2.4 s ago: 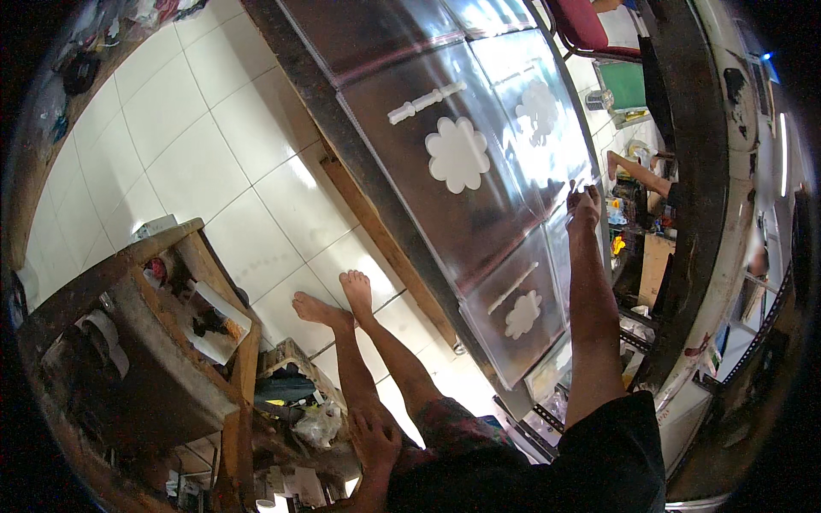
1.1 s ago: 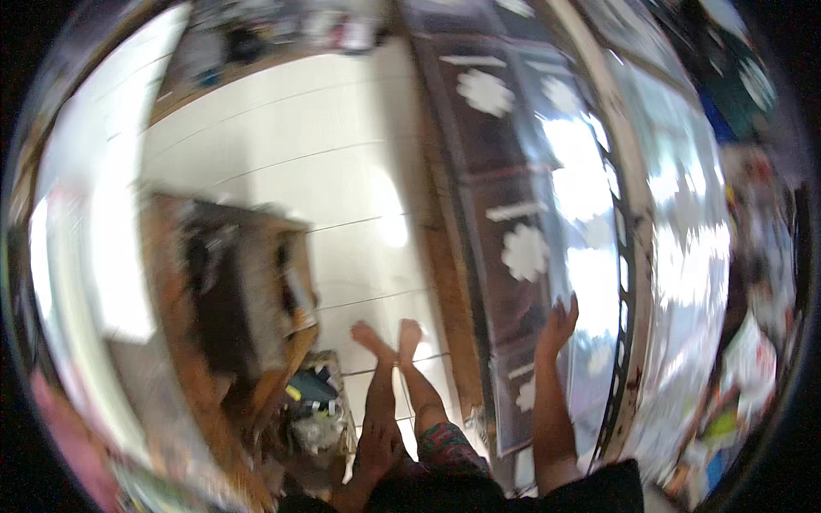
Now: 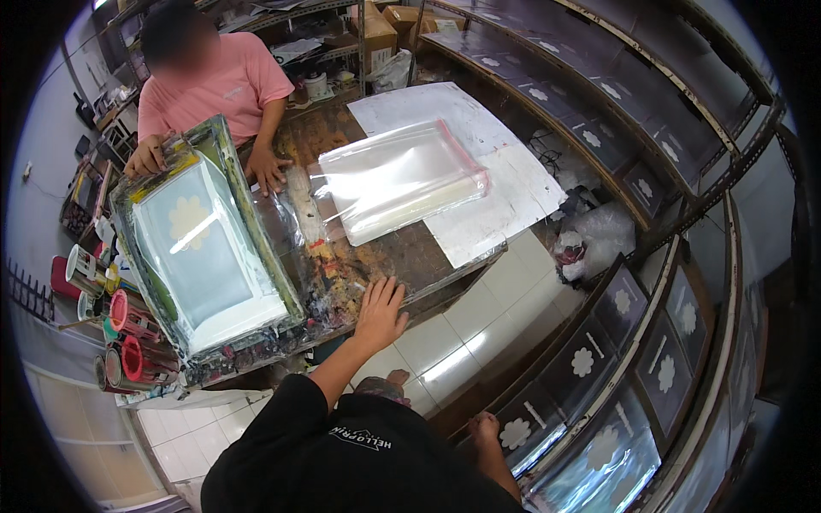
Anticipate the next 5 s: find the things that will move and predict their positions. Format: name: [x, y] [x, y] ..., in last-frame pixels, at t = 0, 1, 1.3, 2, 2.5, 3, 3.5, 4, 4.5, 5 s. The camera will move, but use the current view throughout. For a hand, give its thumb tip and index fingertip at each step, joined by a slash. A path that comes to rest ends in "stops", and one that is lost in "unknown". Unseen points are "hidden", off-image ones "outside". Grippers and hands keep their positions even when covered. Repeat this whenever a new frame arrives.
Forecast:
clear plastic bag with white flower print: hidden [346, 205] [413, 235] [480, 371] [516, 408] [512, 434] stops
left hand: [405, 317]/[403, 288] [409, 219]/[411, 195] [460, 293]/[475, 273] [436, 439]/[464, 428] [356, 425]/[368, 415] [333, 418]/[338, 410] [332, 420]/[337, 412] [333, 419]/[339, 412] [395, 393]/[401, 380] [406, 320]/[407, 288]
right hand: [480, 411]/[478, 412] [471, 409]/[470, 410] [505, 379]/[501, 368] [509, 405]/[513, 393] [506, 462]/[515, 464] [473, 482]/[475, 486] [475, 477]/[479, 482] [441, 467]/[450, 469] [435, 421]/[436, 420] [460, 419]/[458, 419]

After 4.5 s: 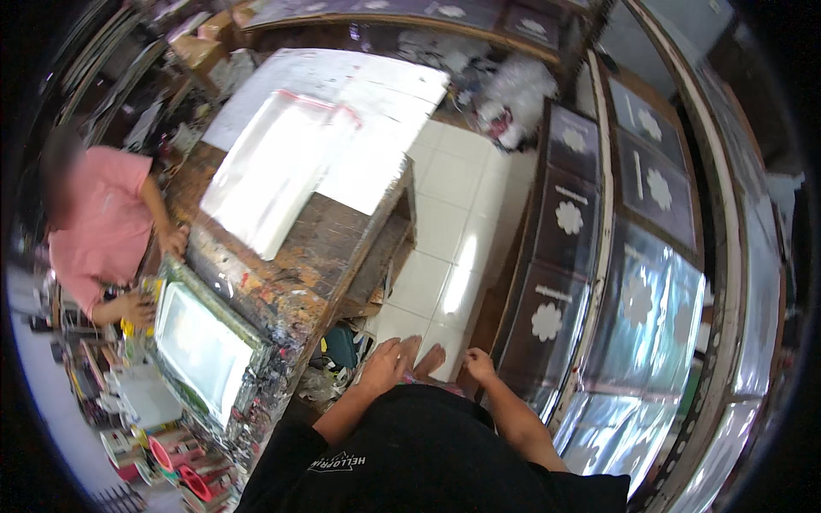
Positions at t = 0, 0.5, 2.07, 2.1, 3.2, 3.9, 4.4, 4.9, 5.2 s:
clear plastic bag with white flower print: hidden hidden [205, 294] [205, 294] [282, 200] [404, 299] [468, 381] [566, 437] [572, 444]
left hand: [404, 359]/[402, 344] [362, 292]/[342, 264] [377, 297]/[350, 265] [375, 295]/[349, 264] [333, 190]/[326, 173] [424, 406]/[436, 377] [366, 473]/[372, 463] [350, 486]/[351, 479] [346, 488]/[349, 480]
right hand: [467, 354]/[468, 352] [489, 338]/[488, 339] [489, 316]/[490, 316] [487, 312]/[487, 312] [482, 277]/[482, 277] [484, 336]/[480, 321] [508, 431]/[522, 419] [542, 481]/[554, 478] [547, 485]/[556, 484]

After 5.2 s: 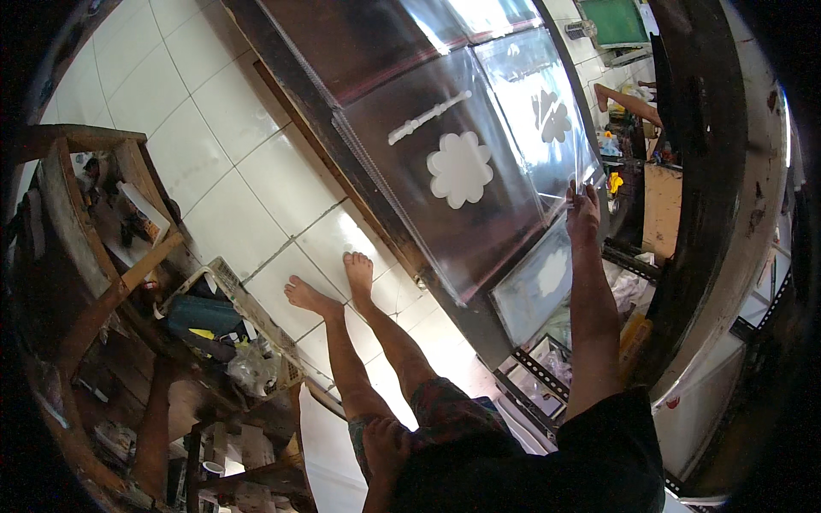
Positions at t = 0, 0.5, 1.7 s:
left hand: [405, 436]/[395, 425] [405, 435]/[394, 425] [364, 414]/[352, 399]
right hand: [579, 191]/[584, 181] [570, 185]/[579, 173] [329, 299]/[319, 288]

